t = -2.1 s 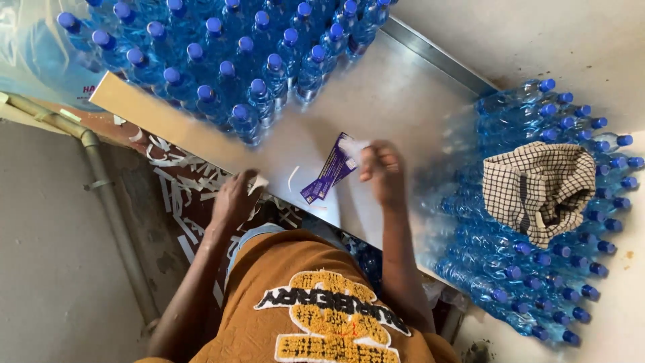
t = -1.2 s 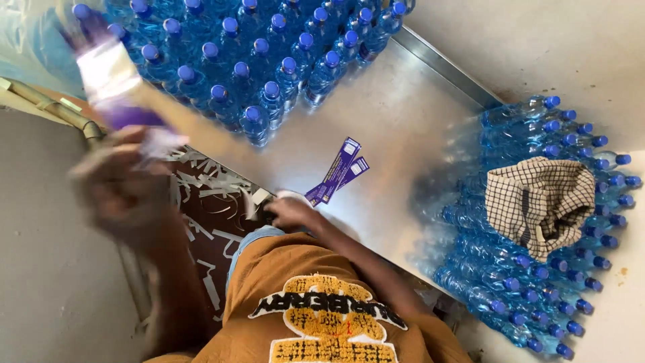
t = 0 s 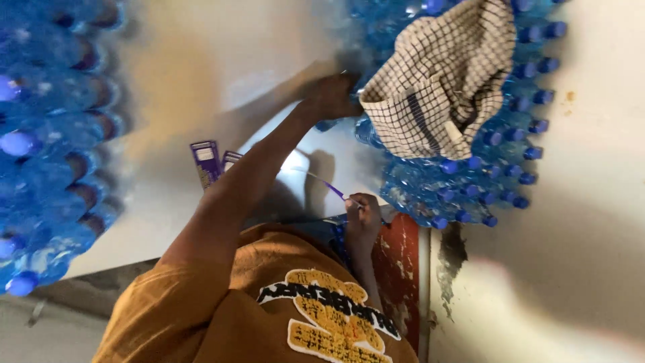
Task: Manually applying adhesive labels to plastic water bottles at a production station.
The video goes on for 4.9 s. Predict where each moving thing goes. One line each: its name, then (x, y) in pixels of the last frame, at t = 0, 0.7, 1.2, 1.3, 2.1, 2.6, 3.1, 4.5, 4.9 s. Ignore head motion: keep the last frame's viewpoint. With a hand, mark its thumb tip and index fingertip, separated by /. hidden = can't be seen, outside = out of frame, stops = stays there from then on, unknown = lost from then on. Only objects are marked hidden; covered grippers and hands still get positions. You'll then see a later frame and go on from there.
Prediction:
purple adhesive label: (324, 185) (254, 159) (254, 157) (252, 157) (236, 153) (216, 158) (213, 168) (198, 145) hidden
blue plastic water bottle: (340, 113) (262, 121) (262, 121) (262, 121) (236, 125) (211, 130) (219, 137) (186, 114) (60, 36)
left hand: (368, 109)/(360, 89) (254, 163)/(242, 153) (244, 154)/(237, 147) (244, 154)/(237, 146) (225, 149)/(231, 150) (205, 152)/(211, 153) (202, 162)/(186, 155) (159, 134)/(170, 128) (158, 168)/(167, 168)
right hand: (353, 198)/(352, 196) (292, 155)/(292, 159) (292, 150)/(290, 155) (292, 151)/(290, 155) (254, 142)/(254, 143) (229, 171)/(224, 141) (223, 124)/(212, 118) (207, 99)/(209, 83) (92, 47)/(119, 50)

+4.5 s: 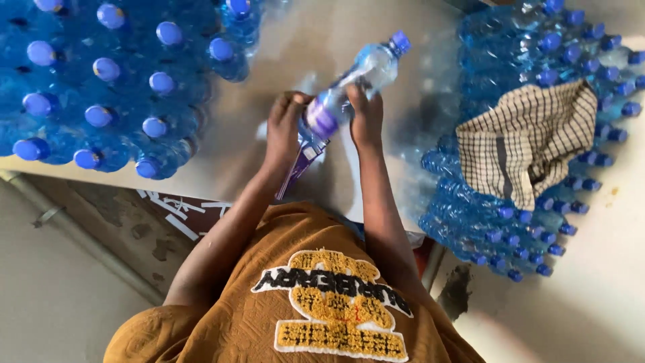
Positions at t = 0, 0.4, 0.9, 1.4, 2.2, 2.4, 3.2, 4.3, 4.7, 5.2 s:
purple adhesive label: (300, 166) (300, 166) (291, 170) (331, 181) (240, 258) (237, 223) (188, 313) outside outside (378, 193)
blue plastic water bottle: (353, 88) outside (287, 27) (287, 27) (287, 27) (287, 27) (287, 27) (287, 27) (287, 27) hidden
white label backing strip: hidden hidden hidden (339, 141) (237, 181) (249, 170) (215, 236) (152, 241) (198, 271) hidden
left hand: (302, 96)/(305, 96) (263, 127)/(268, 129) (287, 142)/(286, 142) (322, 139)/(329, 137) (239, 185)/(231, 181) (199, 190)/(195, 198) (199, 238)/(199, 225) outside (77, 332)/(67, 337) (365, 205)/(370, 183)
right hand: (351, 85)/(351, 73) (281, 10)/(298, 21) (299, 132)/(305, 126) (339, 146)/(333, 138) (249, 182)/(252, 188) (276, 170)/(280, 175) (222, 225)/(225, 217) (211, 204)/(218, 212) (220, 239)/(207, 225) (388, 218)/(393, 214)

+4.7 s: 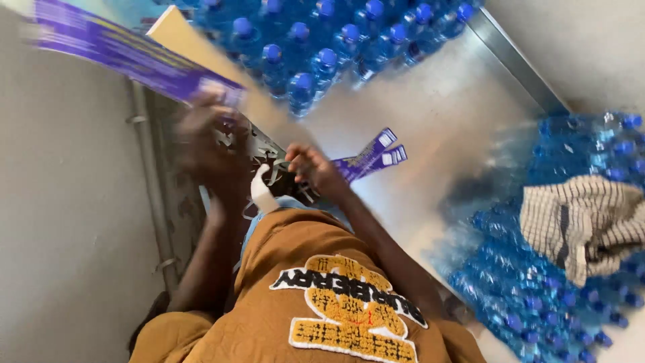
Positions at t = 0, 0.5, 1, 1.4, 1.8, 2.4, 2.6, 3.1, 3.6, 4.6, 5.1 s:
purple adhesive label: (136, 55) (424, 198) (445, 259) (428, 171) (413, 168) (415, 162) (414, 162) (414, 164) (414, 159) (409, 158) (408, 158)
blue plastic water bottle: hidden hidden (477, 228) (433, 155) stops
left hand: (233, 119)/(227, 116) (422, 207)/(434, 189) (483, 229)/(480, 212) (440, 157)/(434, 153) (417, 158)/(407, 153) (419, 152)/(416, 148) (416, 153)/(415, 147) (409, 151)/(405, 148) (407, 145)/(400, 152) (409, 145)/(406, 146) (414, 143)/(402, 150)
right hand: (296, 170)/(291, 155) (432, 235)/(437, 236) (467, 284)/(464, 279) (448, 191)/(447, 193) (428, 187)/(429, 187) (436, 184)/(427, 186) (434, 186)/(425, 187) (436, 176)/(430, 179) (437, 178)/(429, 181) (431, 183)/(424, 186) (432, 182)/(420, 185)

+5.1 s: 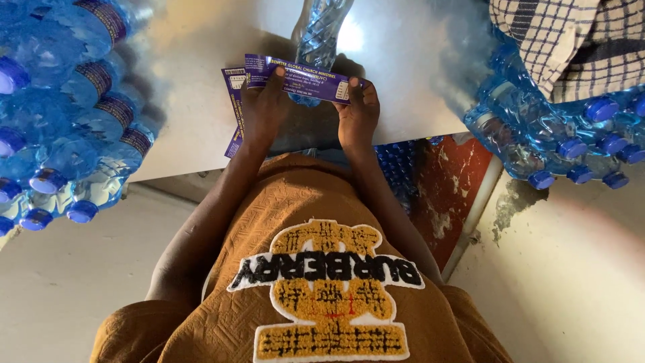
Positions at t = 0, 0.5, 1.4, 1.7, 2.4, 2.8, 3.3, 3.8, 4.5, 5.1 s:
purple adhesive label: (300, 80) (300, 79) (298, 76) (280, 70) (256, 93) (259, 150) (303, 228) (276, 232) hidden hidden
purple adhesive label: (235, 96) (235, 96) (235, 96) (235, 96) (235, 96) (235, 96) (235, 96) (235, 96) (235, 96) (250, 117)
blue plastic water bottle: (319, 38) (319, 38) (305, 45) (282, 41) (274, 50) (303, 97) (354, 200) (297, 189) outside outside
left hand: (282, 69)/(283, 78) (281, 69)/(284, 74) (277, 61)/(281, 56) (273, 63)/(279, 64) (244, 76)/(247, 75) (291, 150)/(251, 113) (297, 258)/(287, 193) (273, 233)/(250, 208) (179, 184)/(182, 173) (239, 130)/(227, 122)
right hand: (355, 81)/(352, 74) (354, 81)/(351, 75) (327, 69)/(325, 68) (305, 54)/(302, 51) (280, 25)/(258, 26) (366, 102)/(292, 60) (460, 151)/(355, 164) (354, 193)/(270, 150) (102, 21)/outside (228, 80)/(230, 64)

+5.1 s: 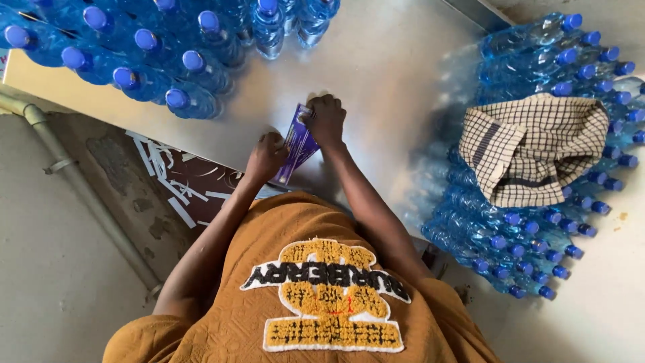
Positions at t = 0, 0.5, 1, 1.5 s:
purple adhesive label: (294, 144) (321, 146) (362, 133) (348, 127)
left hand: (285, 145)/(279, 136) (331, 110)/(336, 111) (373, 116)/(370, 108) (339, 109)/(328, 113)
right hand: (302, 112)/(309, 106) (344, 118)/(336, 115) (372, 124)/(367, 130) (361, 124)/(361, 126)

